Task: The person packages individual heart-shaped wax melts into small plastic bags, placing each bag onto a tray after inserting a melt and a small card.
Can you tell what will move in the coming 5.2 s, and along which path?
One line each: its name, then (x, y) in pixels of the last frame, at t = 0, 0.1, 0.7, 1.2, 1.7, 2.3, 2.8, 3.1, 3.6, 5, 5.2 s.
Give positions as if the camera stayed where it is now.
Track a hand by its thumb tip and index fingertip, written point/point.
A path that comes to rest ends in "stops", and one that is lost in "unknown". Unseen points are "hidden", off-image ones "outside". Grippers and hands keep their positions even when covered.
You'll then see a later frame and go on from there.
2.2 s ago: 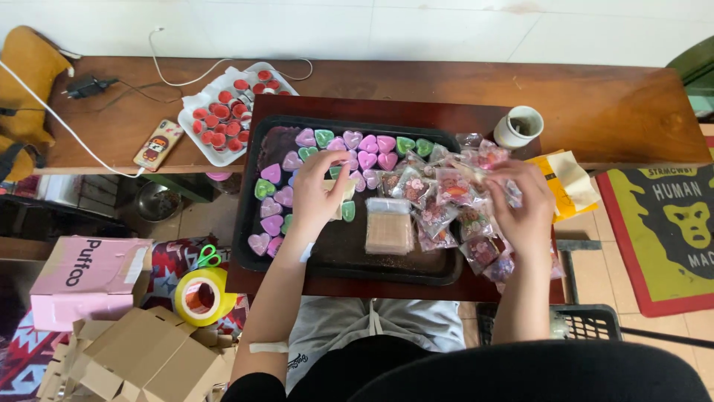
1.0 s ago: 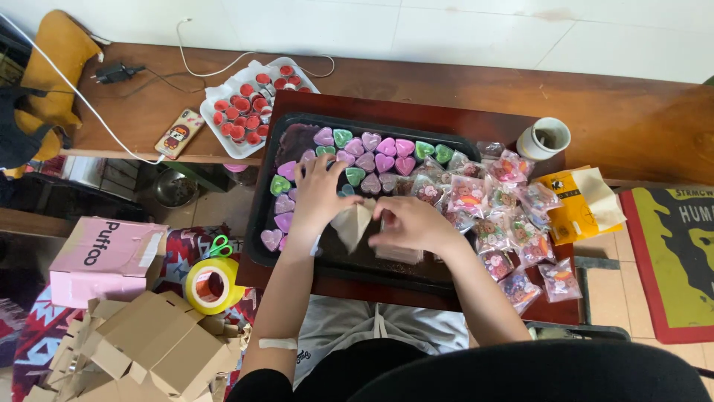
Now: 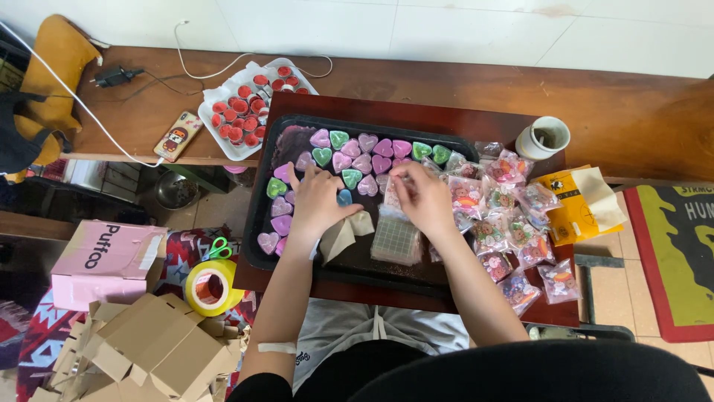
blue heart-shaped wax melt: (344, 197) (341, 194) (345, 170) (339, 157) (376, 183) (379, 193) (382, 192) (378, 186) (378, 187) (370, 178) (377, 183)
cream paper tissue: (345, 233) (345, 233) (333, 233) (382, 170) (370, 169) (377, 203) (372, 201) (370, 188) (382, 198) stops
small printed plastic bag: (395, 193) (397, 194) (395, 211) (392, 239) stops
left hand: (361, 210)/(340, 192) (354, 207)/(341, 192) (354, 174)/(348, 159) (348, 166)/(331, 137) (381, 202)/(377, 166) (378, 205)/(376, 174) (385, 206)/(385, 171) (381, 199)/(383, 173) (386, 208)/(380, 175) (378, 195)/(362, 170) (379, 201)/(371, 169)
right hand: (393, 180)/(394, 173) (399, 175)/(401, 170) (352, 243)/(343, 212) (421, 167)/(413, 170) (389, 182)/(393, 185) (388, 187)/(375, 177) (391, 180)/(382, 177) (394, 178)/(376, 169) (393, 183)/(381, 172) (385, 188)/(380, 183) (392, 183)/(381, 169)

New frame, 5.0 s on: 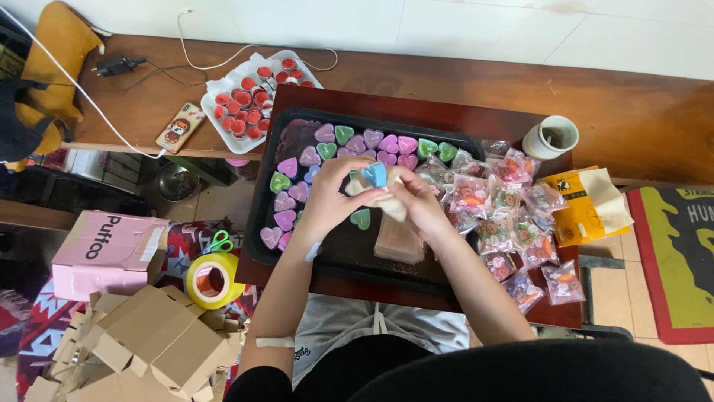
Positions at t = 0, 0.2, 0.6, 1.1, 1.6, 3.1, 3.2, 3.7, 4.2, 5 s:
blue heart-shaped wax melt: (376, 174) (383, 180) (385, 178) (379, 171) (377, 170) (348, 153) (349, 157) (350, 156) (359, 169) (378, 198)
cream paper tissue: (380, 194) (385, 193) (382, 196) (381, 199) (388, 177) (347, 177) (348, 174) (361, 177) (370, 188) (370, 205)
left hand: (383, 192)/(367, 166) (384, 198)/(377, 165) (384, 200)/(382, 166) (378, 191)/(376, 159) (375, 185)/(375, 159) (351, 166)/(322, 133) (352, 166)/(323, 133) (350, 168)/(339, 144) (354, 179)/(354, 161) (380, 213)/(380, 189)
right hand: (390, 185)/(385, 179) (397, 180)/(386, 166) (392, 188)/(381, 179) (386, 188)/(377, 185) (411, 169)/(389, 153) (365, 236)/(357, 186) (363, 227)/(359, 182) (359, 230)/(356, 207) (357, 234)/(363, 213) (405, 250)/(406, 227)

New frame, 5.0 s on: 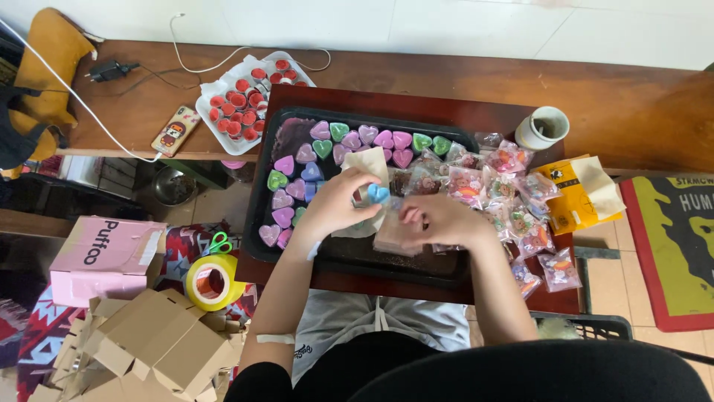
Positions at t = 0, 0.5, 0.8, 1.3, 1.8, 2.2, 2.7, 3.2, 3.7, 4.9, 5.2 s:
blue heart-shaped wax melt: (377, 193) (371, 192) (362, 175) (365, 175) (368, 175) (370, 175) (371, 174) (372, 174) (391, 186) (390, 177) (389, 177)
small printed plastic bag: (397, 229) (401, 203) (409, 189) (409, 190) (411, 186) (448, 164) (371, 179) (346, 172) (358, 169) (375, 165) (373, 166)
left hand: (379, 208)/(379, 185) (375, 208)/(372, 185) (365, 187)/(364, 161) (402, 230)/(395, 168) (394, 225)/(391, 156) (394, 224)/(382, 150) (369, 181)/(365, 153) (345, 159)/(326, 130) (356, 169)/(333, 136) (372, 184)/(369, 165) (379, 187)/(378, 165)
right hand: (405, 245)/(405, 222) (407, 202)/(403, 198) (421, 177)/(419, 173) (422, 175)/(419, 175) (423, 174)/(422, 173) (474, 161)/(472, 160) (383, 213)/(381, 202) (370, 191)/(366, 164) (385, 207)/(395, 167) (390, 193)/(402, 170) (390, 193)/(402, 170)

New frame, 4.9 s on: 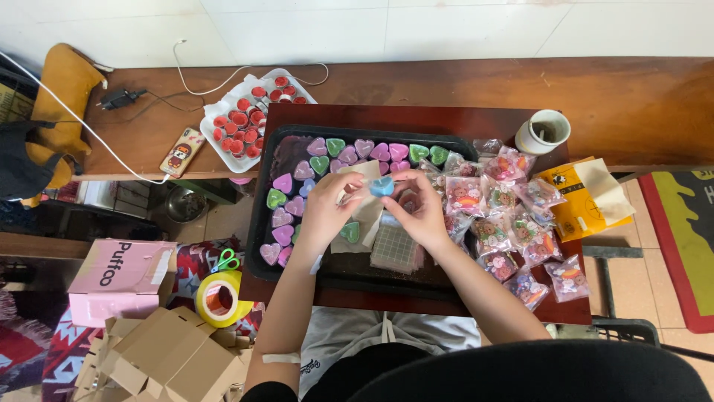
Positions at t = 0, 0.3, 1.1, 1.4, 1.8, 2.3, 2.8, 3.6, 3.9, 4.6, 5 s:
blue heart-shaped wax melt: (382, 186) (381, 187) (378, 190) (381, 185) (374, 188) (376, 190) (364, 186) hidden hidden hidden hidden
small printed plastic bag: (359, 179) (357, 180) (365, 184) (366, 186) (366, 184) (356, 186) (359, 192) (368, 193) (367, 196) (372, 198) (376, 195)
left hand: (364, 196)/(359, 177) (370, 198)/(368, 176) (373, 203)/(362, 161) (379, 205)/(365, 162) (373, 203)/(363, 160) (371, 201)/(343, 154) (370, 197)/(341, 152) (370, 196)/(358, 159) (372, 198)/(359, 167) (372, 198)/(362, 173) (363, 190)/(365, 186)
right hand: (383, 203)/(393, 180) (383, 203)/(393, 179) (380, 205)/(389, 184) (382, 203)/(397, 175) (376, 204)/(384, 176) (376, 206)/(386, 178) (375, 205)/(374, 186) (390, 192)/(387, 183) (385, 199)/(384, 195) (385, 197)/(385, 195) (395, 187)/(395, 187)

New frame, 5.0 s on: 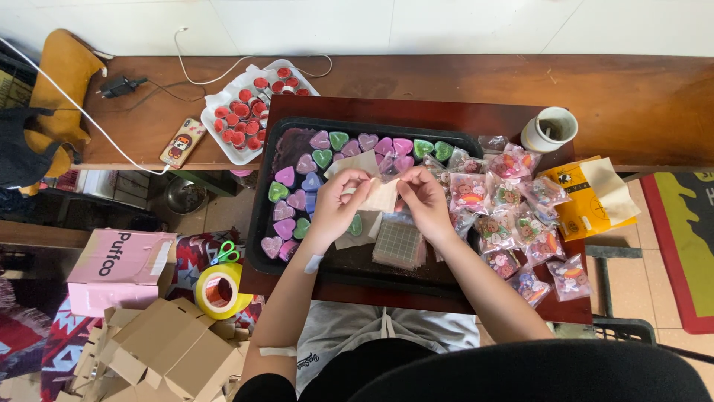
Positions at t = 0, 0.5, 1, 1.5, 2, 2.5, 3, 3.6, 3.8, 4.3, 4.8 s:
small printed plastic bag: (380, 191) (381, 193) (383, 195) (381, 199) (381, 200) (381, 198) (388, 201) (465, 186) hidden hidden hidden
left hand: (368, 186)/(369, 181) (372, 189)/(371, 185) (369, 188)/(368, 186) (366, 188)/(370, 185) (363, 187)/(369, 184) (366, 192)/(371, 184) (372, 198)/(373, 175) (377, 193)/(374, 182) (373, 193)/(372, 182) (366, 195)/(365, 184) (345, 186)/(345, 163)
right hand: (400, 183)/(400, 183) (396, 188)/(400, 188) (397, 187)/(401, 164) (400, 187)/(402, 187) (405, 187)/(403, 187) (397, 193)/(401, 185) (404, 193)/(410, 177) (471, 176)/(474, 173) (441, 196)/(437, 194) (413, 202)/(426, 197) (383, 225)/(386, 214)

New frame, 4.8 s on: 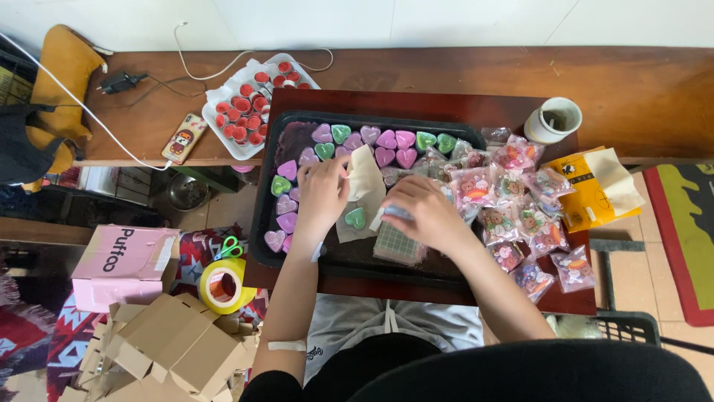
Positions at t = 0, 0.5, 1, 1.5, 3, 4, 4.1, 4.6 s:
lavender heart-shaped wax melt: hidden hidden (330, 214) (368, 182) (374, 181) (370, 182) stops
left hand: (346, 180)/(346, 157) (348, 174)/(341, 169) (342, 168)/(338, 162) (347, 172)/(346, 162) (366, 187)/(370, 175) (363, 191)/(368, 173) (364, 190)/(371, 177) (363, 195)/(364, 178)
right hand: (385, 219)/(387, 207) (382, 192)/(387, 171) (331, 229)/(340, 196) (370, 205)/(366, 176) (370, 202)/(378, 166) (373, 202)/(372, 174) stops

